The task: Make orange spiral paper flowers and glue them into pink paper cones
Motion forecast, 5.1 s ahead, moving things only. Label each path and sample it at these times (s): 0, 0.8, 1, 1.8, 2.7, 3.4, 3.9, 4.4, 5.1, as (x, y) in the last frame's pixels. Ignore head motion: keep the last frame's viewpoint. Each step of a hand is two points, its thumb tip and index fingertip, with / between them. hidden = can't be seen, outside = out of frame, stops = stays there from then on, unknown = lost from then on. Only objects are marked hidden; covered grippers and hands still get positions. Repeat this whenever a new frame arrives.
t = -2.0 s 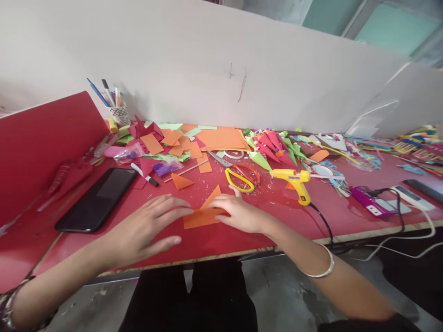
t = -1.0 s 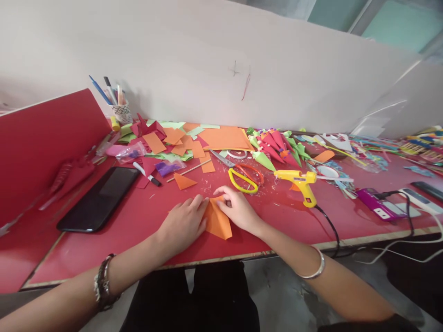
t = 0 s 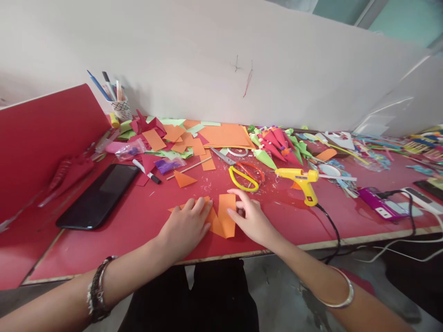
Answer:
folded orange paper square: (213, 222) (215, 223) (213, 219) (193, 208) (208, 233) (208, 220) (206, 219) (206, 219) (201, 218)
orange paper strip: (227, 214) (245, 215) (242, 207) (163, 133) stops
left hand: (209, 221)/(212, 202) (208, 221)/(212, 203) (214, 220)/(213, 203) (159, 137)/(156, 138) (195, 242)/(199, 238) (192, 227)/(184, 236) (189, 220)/(179, 231) (190, 226)/(192, 214) (178, 235)/(203, 214)
right hand: (230, 211)/(226, 193) (248, 219)/(239, 207) (245, 212)/(237, 197) (204, 221)/(200, 187) (226, 232)/(217, 228) (227, 219)/(231, 228) (224, 214)/(232, 223) (225, 214)/(230, 221) (207, 233)/(193, 226)

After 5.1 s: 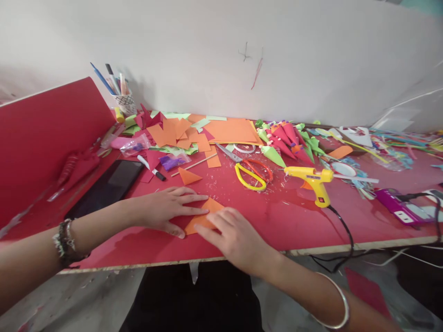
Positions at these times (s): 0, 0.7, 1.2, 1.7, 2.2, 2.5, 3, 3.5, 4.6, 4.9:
folded orange paper square: (205, 217) (211, 218) (212, 217) (211, 202) (216, 162) (215, 168) (211, 162) (210, 162) (215, 165) (217, 167)
left hand: (182, 234)/(207, 213) (183, 234)/(208, 212) (185, 238)/(206, 200) (199, 212)/(197, 214) (206, 171)/(213, 167) (195, 178)/(204, 166) (199, 164)/(195, 155) (207, 168)/(202, 179) (210, 174)/(207, 184) (214, 177)/(214, 178)
right hand: (212, 233)/(197, 224) (231, 249)/(223, 229) (251, 236)/(245, 220) (228, 212)/(218, 191) (227, 172)/(225, 170) (232, 172)/(232, 170) (224, 170)/(229, 165) (225, 169)/(227, 162) (220, 174)/(218, 177) (218, 177)/(218, 175)

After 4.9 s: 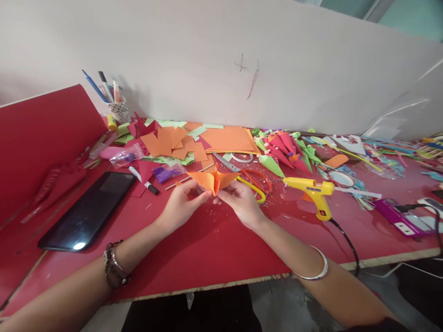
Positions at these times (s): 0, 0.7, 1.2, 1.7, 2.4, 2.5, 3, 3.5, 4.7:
folded orange paper square: (215, 181) (211, 184) (213, 183) (214, 182) (214, 187) (215, 188) (210, 191) (208, 185) (205, 189)
right hand: (216, 192)/(216, 190) (214, 192)/(215, 193) (216, 193)/(214, 187) (221, 187)/(225, 171) (217, 190)/(217, 188) (216, 192)/(215, 189) (213, 198)/(213, 190) (216, 193)/(218, 191) (214, 196)/(218, 209)

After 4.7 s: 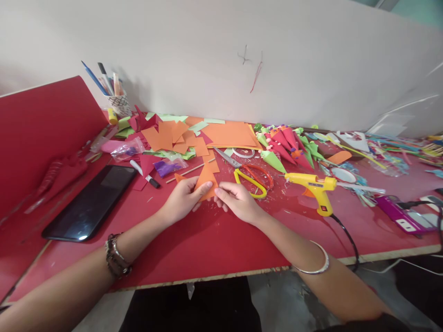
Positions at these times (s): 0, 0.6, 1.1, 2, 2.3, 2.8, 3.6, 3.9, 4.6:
folded orange paper square: (206, 183) (210, 186) (212, 189) (207, 195) (206, 194) (210, 196) (208, 191) (209, 182) (210, 188)
left hand: (213, 184)/(208, 196) (215, 187)/(209, 207) (214, 187)/(207, 206) (211, 181)/(206, 199) (204, 176)/(206, 192) (210, 184)/(204, 204) (216, 189)/(213, 198) (210, 186)/(213, 203) (220, 199)/(220, 210)
right hand: (215, 190)/(219, 203) (217, 188)/(219, 199) (215, 191)/(220, 204) (213, 197)/(216, 191) (214, 200)/(211, 190) (217, 190)/(221, 190) (222, 188)/(217, 184) (221, 191)/(217, 193) (217, 192)/(215, 185)

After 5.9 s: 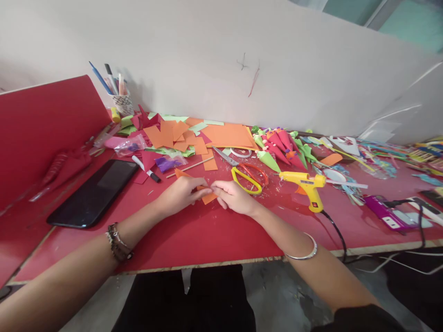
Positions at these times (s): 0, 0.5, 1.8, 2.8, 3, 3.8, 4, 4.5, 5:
folded orange paper square: (208, 196) (198, 199) (195, 226) (201, 217) stops
thin wooden stick: (190, 167) (190, 167) (190, 167) (186, 169) (190, 158) (201, 221) (207, 218) (207, 219) (201, 219)
left hand: (211, 190)/(207, 196) (196, 192)/(190, 204) (201, 198)/(191, 217) (200, 211)/(200, 208) (200, 206)/(199, 206) (199, 209)/(204, 216) (203, 226)/(204, 219) (203, 221)/(204, 220) (202, 222)/(204, 217)
right hand: (212, 189)/(216, 200) (205, 194)/(213, 206) (200, 217)/(215, 232) (196, 166)/(194, 167) (208, 156)/(205, 158) (219, 214)/(219, 220) (219, 215)/(219, 221) (211, 219)/(208, 219) (213, 217)/(216, 221)

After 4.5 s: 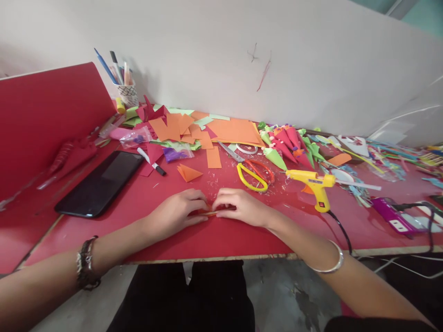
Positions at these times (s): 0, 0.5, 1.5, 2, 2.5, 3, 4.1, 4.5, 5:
folded orange paper square: (209, 213) (208, 210) (206, 204) (207, 206) (206, 205) (205, 203) (209, 199) (207, 196) (205, 193)
left hand: (208, 216)/(209, 215) (207, 216)/(209, 212) (204, 208)/(203, 214) (202, 209)/(199, 212) (202, 205)/(202, 209) (202, 206)/(202, 206) (204, 200)/(195, 202) (205, 201)/(190, 214) (208, 199)/(213, 203)
right hand: (216, 214)/(213, 213) (218, 212)/(220, 216) (214, 210)/(213, 213) (213, 206)/(213, 207) (214, 208)/(214, 210) (213, 205)/(212, 208) (220, 201)/(221, 204) (226, 199)/(219, 200) (225, 198)/(221, 199)

